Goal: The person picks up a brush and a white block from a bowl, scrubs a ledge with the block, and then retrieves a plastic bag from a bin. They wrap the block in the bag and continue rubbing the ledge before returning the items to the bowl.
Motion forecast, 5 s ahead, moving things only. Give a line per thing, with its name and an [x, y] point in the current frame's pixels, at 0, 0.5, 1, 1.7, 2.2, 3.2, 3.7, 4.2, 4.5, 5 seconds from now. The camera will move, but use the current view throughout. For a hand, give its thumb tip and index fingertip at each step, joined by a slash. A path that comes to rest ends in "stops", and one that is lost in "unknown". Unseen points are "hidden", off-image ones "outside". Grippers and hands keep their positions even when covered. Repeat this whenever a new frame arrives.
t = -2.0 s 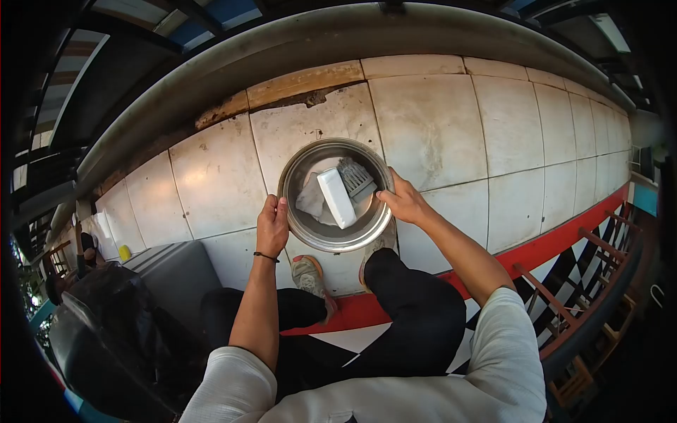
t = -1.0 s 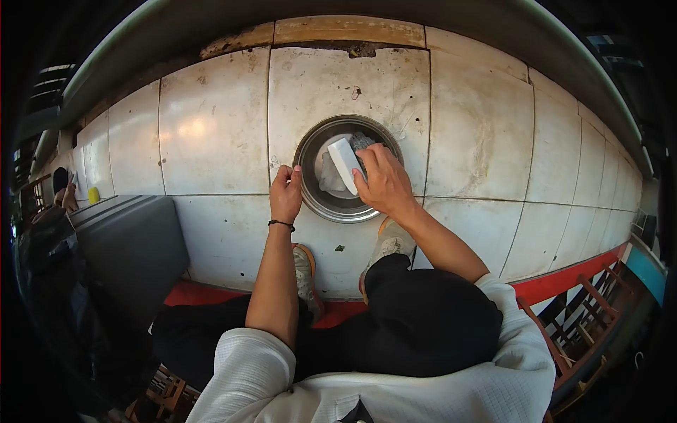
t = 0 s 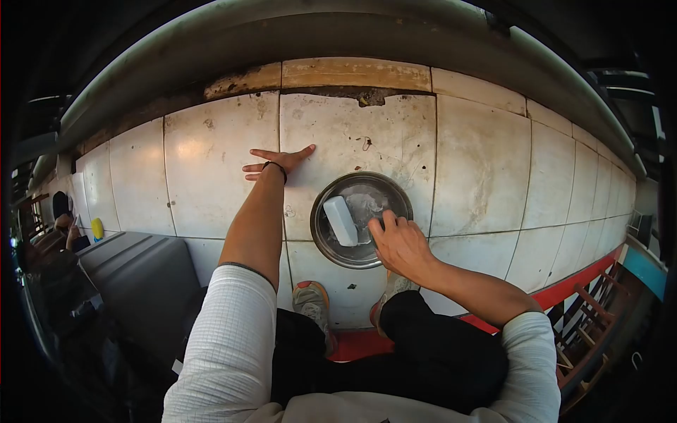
round gray scrub brush: [381, 222] [379, 238] [410, 74] [346, 48] [271, 56] [296, 57] [336, 41] [423, 69] [418, 69] [389, 57]
right hand: [382, 248]/[380, 225] [378, 250]/[388, 223] [403, 85]/[426, 66] [342, 63]/[364, 47] [270, 81]/[290, 62] [298, 80]/[314, 61] [328, 67]/[349, 48] [419, 74]/[437, 65] [417, 70]/[433, 69] [377, 75]/[398, 61]

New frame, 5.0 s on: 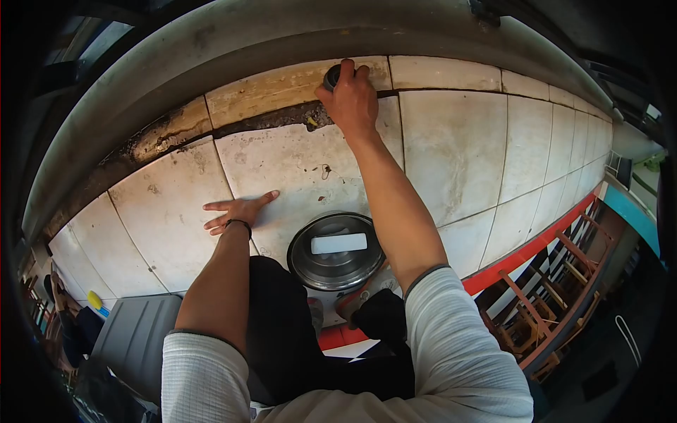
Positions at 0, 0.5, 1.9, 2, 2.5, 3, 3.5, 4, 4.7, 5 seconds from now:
round gray scrub brush: [335, 78] [408, 76] [377, 74] [404, 73] [227, 121] [321, 92] [355, 79] [204, 134] [241, 113] [433, 86]
right hand: [323, 90]/[347, 66] [390, 81]/[411, 64] [368, 92]/[379, 67] [387, 84]/[408, 62] [222, 139]/[235, 105] [301, 101]/[321, 76] [327, 84]/[349, 66] [181, 150]/[177, 119] [231, 131]/[241, 93] [427, 94]/[450, 76]

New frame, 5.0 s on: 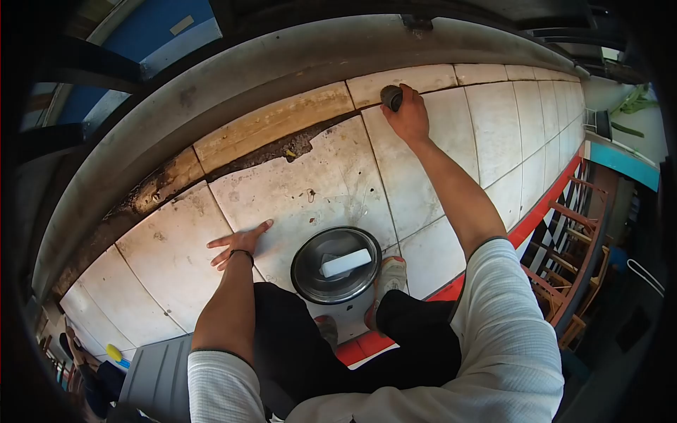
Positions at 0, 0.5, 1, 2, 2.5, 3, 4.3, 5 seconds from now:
round gray scrub brush: [391, 97] [236, 185] [352, 235] [320, 249] stops
white rectangular block: [346, 263] [346, 263] [346, 263] [346, 263] [346, 263] [346, 263] [346, 263] [331, 267]
thin whitish cloth: hidden hidden hidden [318, 261] [319, 276] stops
left hand: [268, 223]/[208, 247] [262, 221]/[212, 239] [262, 223]/[207, 249] [258, 270]/[225, 268] [257, 270]/[226, 266] [248, 267]/[218, 265] [247, 276]/[214, 275] [244, 283]/[215, 276]
right hand: [385, 107]/[401, 85] [269, 216]/[265, 173] [370, 267]/[370, 241] [345, 286]/[345, 283] [341, 302]/[345, 297] [358, 267]/[373, 269] [410, 285]/[333, 326] [352, 261]/[343, 257]

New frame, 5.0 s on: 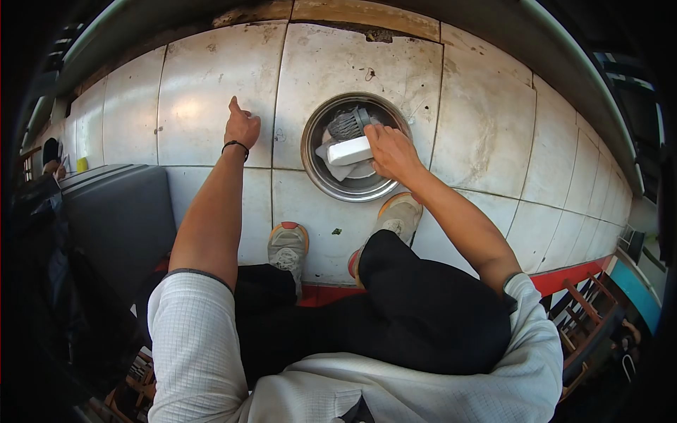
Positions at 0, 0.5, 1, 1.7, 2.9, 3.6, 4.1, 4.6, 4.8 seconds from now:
white rectangular block: [351, 151] [350, 152] [343, 155] [351, 168] [360, 157] [363, 148] [356, 155] [372, 131] [383, 109]
left hand: [254, 119]/[232, 100] [249, 119]/[234, 97] [174, 57]/[178, 29] [302, 52]/[259, 40] [250, 55]/[264, 49] [294, 41]/[265, 35] [365, 18]/outside [386, 104]/[402, 28] [395, 123]/[375, 67]
right hand: [377, 153]/[372, 137] [375, 151]/[375, 146] [374, 171]/[374, 169] [369, 177]/[382, 159] [376, 168]/[373, 161] [390, 154]/[388, 131] [384, 153]/[370, 128] [390, 140]/[385, 122] [400, 111]/[390, 87]

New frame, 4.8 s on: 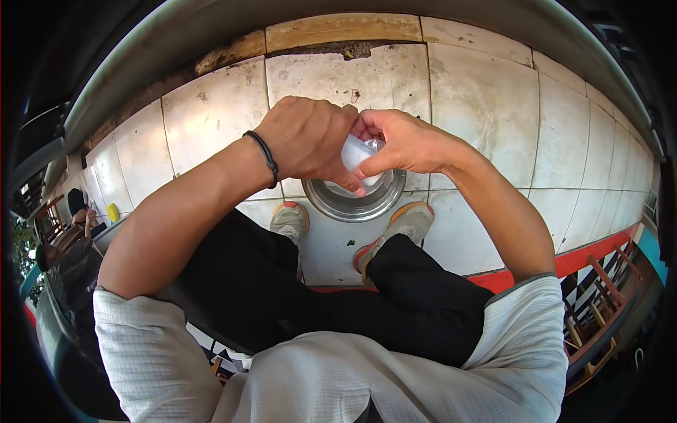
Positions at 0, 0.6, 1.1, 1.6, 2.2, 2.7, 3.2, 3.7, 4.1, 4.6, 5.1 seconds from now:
white rectangular block: [358, 157] [323, 137] [321, 148] [311, 162] [307, 174] [312, 165] [315, 158] [315, 177] [309, 180] [305, 181] [303, 159]
clear plastic wrap strip: [372, 145] [343, 124] [342, 110] [400, 104] [372, 114] [337, 127] [336, 138] [334, 149] [333, 157] [326, 141] [349, 99]
left hand: [357, 191]/[336, 129] [324, 174]/[293, 124] [313, 175]/[296, 120] [312, 201]/[286, 139] [310, 218]/[278, 150] [316, 159]/[288, 144] [323, 192]/[289, 132] [286, 188]/[290, 142] [281, 195]/[285, 147] [278, 187]/[286, 147] [280, 179]/[277, 131]
right hand: [363, 173]/[356, 141] [371, 151]/[369, 144] [344, 82]/[346, 85] [403, 71]/[417, 53] [308, 159]/[325, 155] [335, 98]/[353, 103] [329, 126]/[350, 115] [353, 123]/[351, 112] [367, 147]/[353, 144] [361, 123]/[350, 119] [342, 102]/[339, 81]

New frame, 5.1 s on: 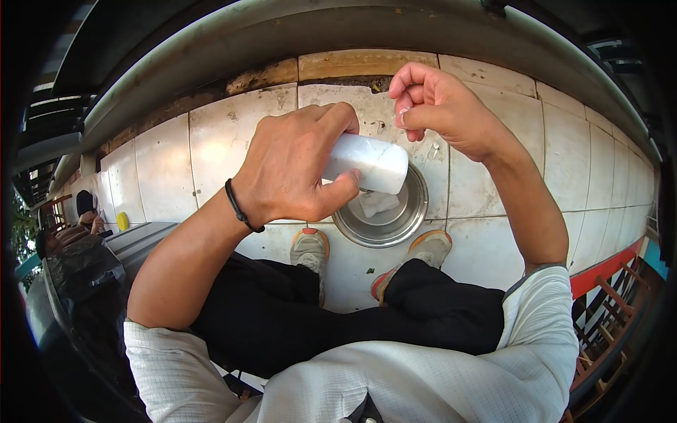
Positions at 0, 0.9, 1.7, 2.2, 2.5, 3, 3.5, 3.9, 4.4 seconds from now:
white rectangular block: [365, 163] [368, 148] [359, 145] [358, 146] [358, 121] [354, 80] [351, 72] [345, 67] [350, 56]
left hand: [342, 179]/[342, 137] [347, 174]/[360, 129] [341, 168]/[329, 127] [345, 177]/[335, 125] [346, 155]/[336, 82] [354, 117]/[309, 79] [333, 99]/[330, 88] [331, 93]/[322, 93] [333, 89]/[331, 75]
right hand: [398, 118]/[394, 101] [371, 174]/[385, 122] [371, 166]/[382, 136] [370, 168]/[376, 134] [372, 144]/[380, 130] [370, 88]/[344, 99] [365, 82]/[337, 92] [357, 83]/[333, 92] [368, 75]/[338, 76]

